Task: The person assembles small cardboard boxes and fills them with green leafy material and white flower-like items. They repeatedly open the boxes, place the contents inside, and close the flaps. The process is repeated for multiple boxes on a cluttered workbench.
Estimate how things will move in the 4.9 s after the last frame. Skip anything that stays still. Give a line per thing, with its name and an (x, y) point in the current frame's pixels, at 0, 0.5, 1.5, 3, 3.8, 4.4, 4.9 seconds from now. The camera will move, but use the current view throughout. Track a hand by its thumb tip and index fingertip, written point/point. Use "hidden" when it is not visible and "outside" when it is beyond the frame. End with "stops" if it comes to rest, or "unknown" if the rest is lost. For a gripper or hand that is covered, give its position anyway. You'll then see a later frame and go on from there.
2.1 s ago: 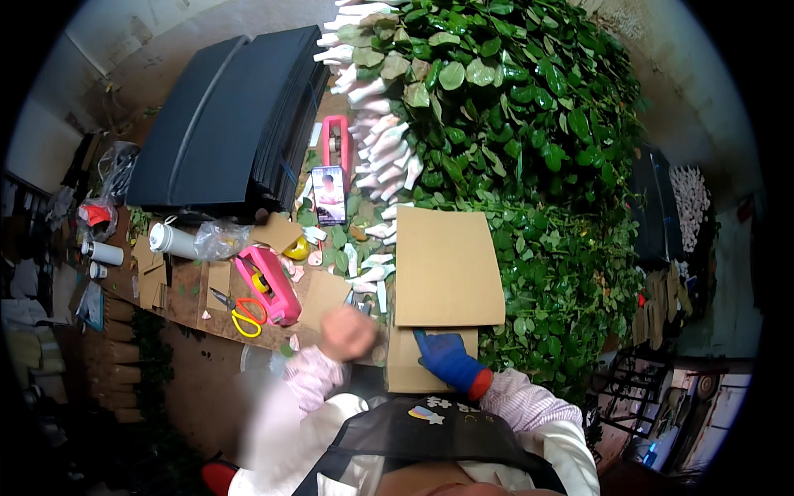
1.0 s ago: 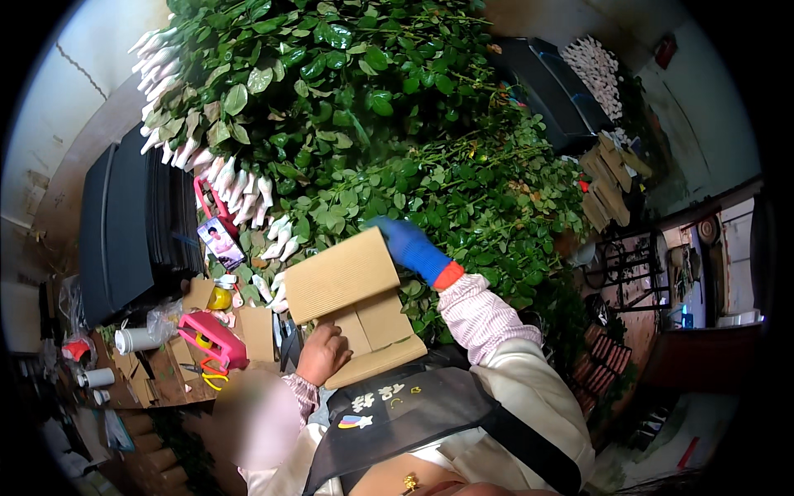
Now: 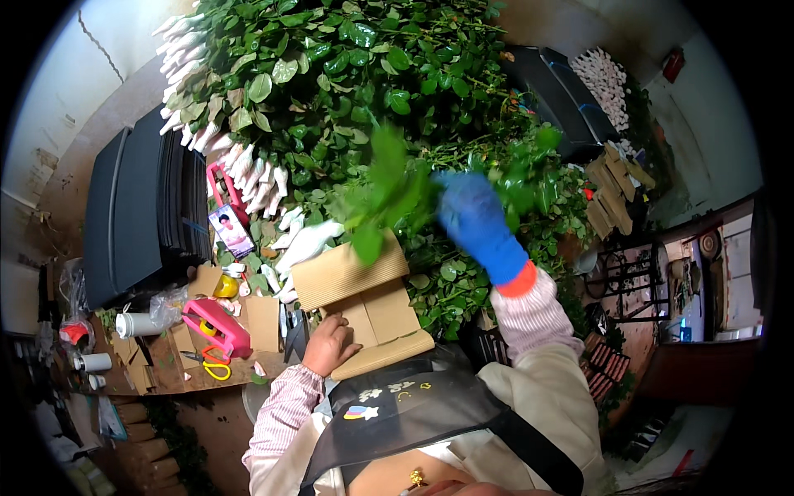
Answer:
corrugated cardboard wrapping sheet: (363, 305) (361, 300) (360, 298) (357, 299) (357, 287) stops
leafy rose stem with white net: (416, 201) (417, 323) (407, 326) hidden hidden hidden hidden
leafy rose stem with white net: hidden hidden (367, 284) (413, 317) hidden hidden hidden
leafy rose stem with white net: hidden hidden hidden (417, 238) (425, 299) hidden hidden
leafy rose stem with white net: hidden hidden hidden hidden hidden (425, 213) (457, 146)
left hand: (356, 347)/(349, 329) (360, 353)/(356, 339) (360, 352)/(356, 337) (352, 341)/(353, 327) (355, 338)/(349, 313) (348, 328)/(347, 319) (352, 324)/(346, 317)
right hand: (431, 217)/(432, 203) (434, 269)/(433, 267) (397, 267)/(381, 253) (469, 231)/(465, 220) (448, 273)/(453, 268) (444, 211)/(441, 204) (502, 175)/(497, 159)

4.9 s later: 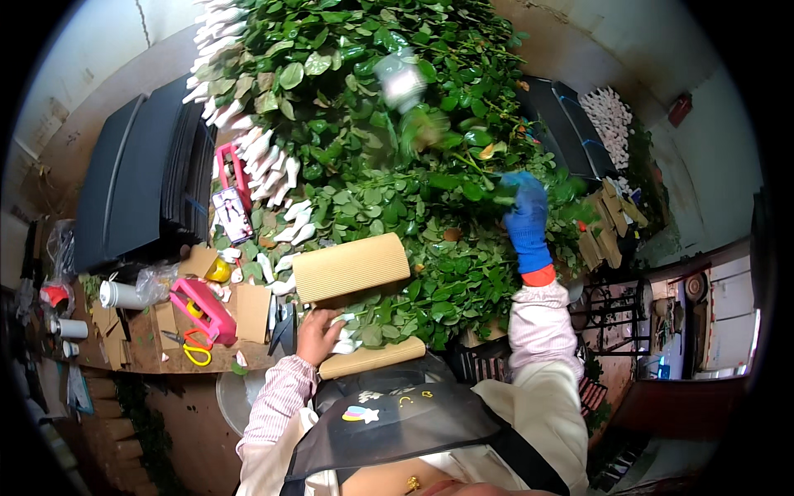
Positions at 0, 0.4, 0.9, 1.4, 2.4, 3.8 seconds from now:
leafy rose stem with white net: (465, 161) (397, 301) (401, 300) (406, 305) hidden hidden
leafy rose stem with white net: hidden hidden hidden hidden (370, 154) (417, 282)
left hand: (340, 325)/(336, 316) (340, 325)/(332, 307) (344, 326)/(328, 305) (344, 329)/(333, 310) (343, 327)/(331, 308) (349, 315)/(328, 299)
right hand: (504, 193)/(502, 178) (460, 280)/(446, 274) (442, 295)/(437, 287) (417, 200)/(415, 189) (417, 156)/(409, 139) (361, 298)/(373, 292)

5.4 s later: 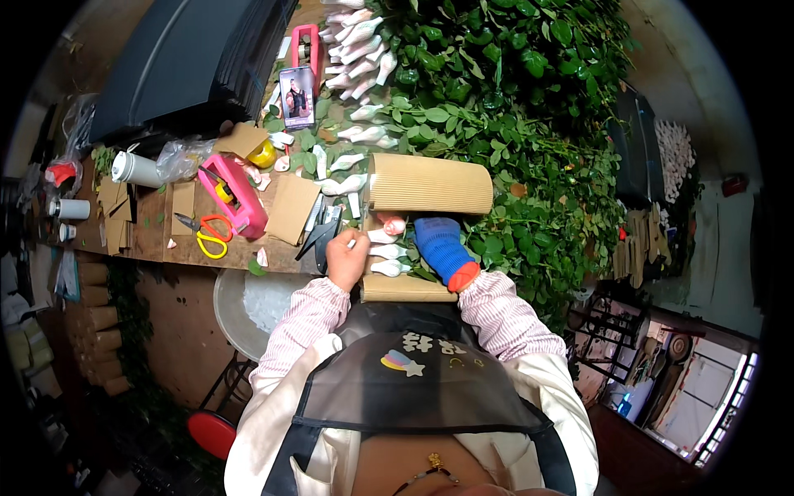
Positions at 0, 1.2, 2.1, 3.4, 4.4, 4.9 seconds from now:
bunch of white bud net sleeves: (375, 239) (369, 261) hidden hidden hidden hidden
left hand: (361, 232)/(361, 239) (382, 261)/(374, 267) (311, 282)/(300, 281) (388, 257)/(377, 229) (388, 233)/(375, 219) (386, 233)/(374, 221)
right hand: (417, 228)/(421, 228) (406, 273)/(415, 263) (404, 268)/(408, 268) (402, 244)/(405, 236) (399, 233)/(405, 226) (394, 220)/(405, 222)

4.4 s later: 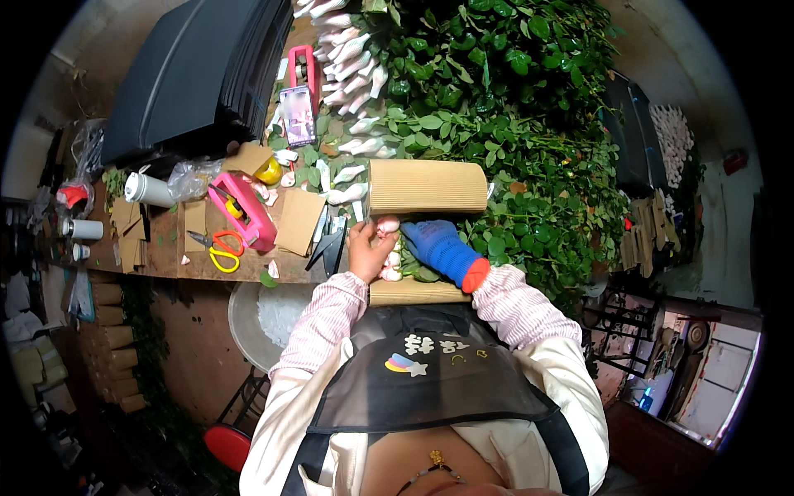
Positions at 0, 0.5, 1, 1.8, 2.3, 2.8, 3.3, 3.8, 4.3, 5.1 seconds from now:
corrugated cardboard wrapping sheet: (426, 208) (426, 208) (426, 208) (420, 264) (424, 243) (428, 228) (436, 222) (426, 225) (430, 231) (417, 244)
small cardboard divider piece: (299, 221) (299, 221) (299, 221) (299, 221) (299, 221) (299, 221) (293, 214) (294, 228) (409, 247) (444, 237)
left hand: (393, 240)/(380, 228) (390, 240)/(378, 229) (390, 240)/(381, 227) (370, 243)/(366, 235) (413, 269)/(424, 228) (408, 256)/(424, 228) (423, 264)/(437, 232) (411, 270)/(422, 236) (398, 261)/(405, 235) (392, 263)/(391, 254)
right hand: (402, 239)/(409, 231) (398, 227)/(408, 228) (405, 231)/(398, 218) (436, 262)/(429, 223) (425, 291)/(414, 266) (349, 270)/(333, 250) (308, 230)/(304, 225) (320, 241)/(309, 233) (417, 253)/(425, 259) (480, 134)/(482, 119)

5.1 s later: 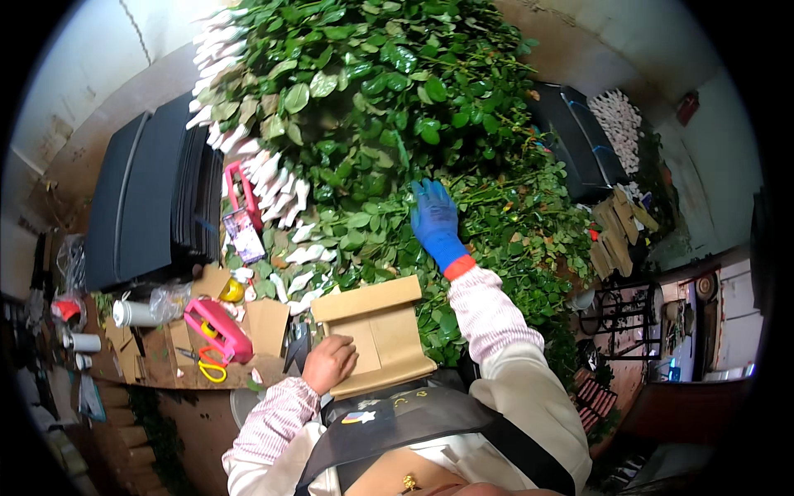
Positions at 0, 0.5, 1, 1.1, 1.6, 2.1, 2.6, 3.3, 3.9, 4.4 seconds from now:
leafy rose stem with white net: hidden (413, 245) (418, 343) (415, 344) (409, 347) (402, 348) (408, 347) stops
leafy rose stem with white net: hidden hidden hidden hidden hidden hidden (406, 212) (414, 172) (353, 225) hidden
left hand: (356, 356)/(353, 349) (357, 364)/(352, 352) (357, 373)/(355, 351) (356, 372)/(359, 353) (348, 379)/(355, 363) stops
right hand: (411, 213)/(410, 197) (471, 251)/(467, 237) (483, 319)/(476, 308) (463, 288)/(458, 264) (422, 245)/(406, 222) (425, 248)/(413, 222) (427, 215)/(423, 206) (469, 200)/(454, 183) (415, 221)/(395, 214) (464, 222)/(447, 214)

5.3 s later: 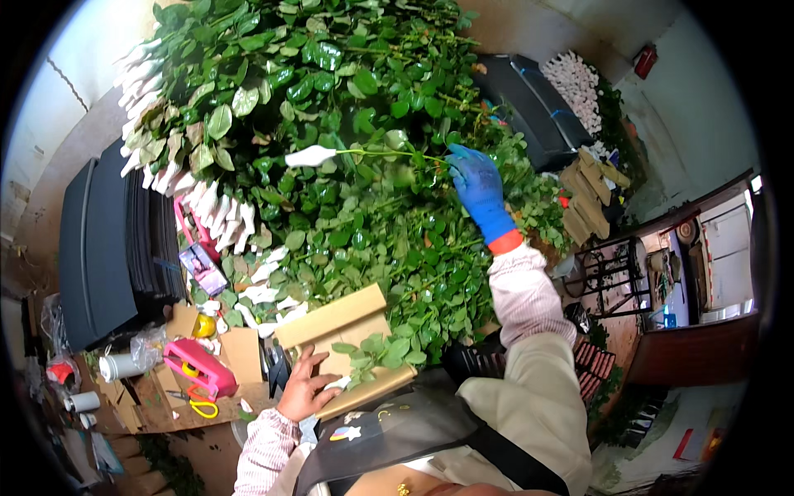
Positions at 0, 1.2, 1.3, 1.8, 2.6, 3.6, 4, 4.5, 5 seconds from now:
leafy rose stem with white net: (416, 157) (455, 189) (417, 246) (405, 336) (387, 352) hidden hidden hidden hidden
leafy rose stem with white net: hidden hidden hidden hidden (340, 209) (412, 305) (465, 261) hidden hidden
left hand: (339, 393)/(339, 378) (340, 390)/(339, 375) (340, 390)/(339, 372) (343, 392)/(336, 362) (338, 381)/(338, 366) (337, 373)/(327, 350) (335, 372)/(328, 351) (325, 367)/(312, 342) (335, 365)/(324, 341)
right hand: (451, 174)/(446, 159) (498, 207)/(487, 192) (474, 246)/(461, 236) (439, 327)/(436, 322) (361, 212)/(358, 196) (453, 294)/(446, 283) (504, 263)/(500, 244) (425, 313)/(411, 303) (357, 93)/(348, 75)

